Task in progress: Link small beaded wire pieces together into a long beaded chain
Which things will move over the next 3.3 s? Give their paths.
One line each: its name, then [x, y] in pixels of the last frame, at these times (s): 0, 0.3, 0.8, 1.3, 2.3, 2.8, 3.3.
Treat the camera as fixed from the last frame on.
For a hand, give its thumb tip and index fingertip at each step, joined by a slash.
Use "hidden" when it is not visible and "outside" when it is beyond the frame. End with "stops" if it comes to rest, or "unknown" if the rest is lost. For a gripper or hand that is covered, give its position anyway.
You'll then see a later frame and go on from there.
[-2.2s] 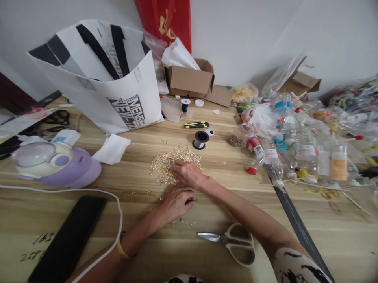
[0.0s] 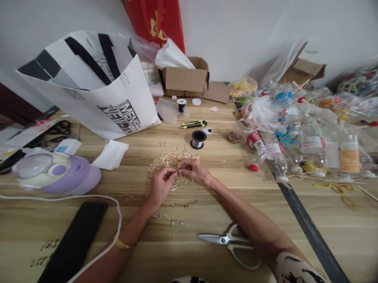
right hand: [178, 172]/[178, 171] [180, 172]/[177, 170] [181, 165]/[183, 164] [180, 168]/[182, 171] [181, 173]/[183, 174] [185, 170]/[186, 172] [184, 171]/[185, 173]

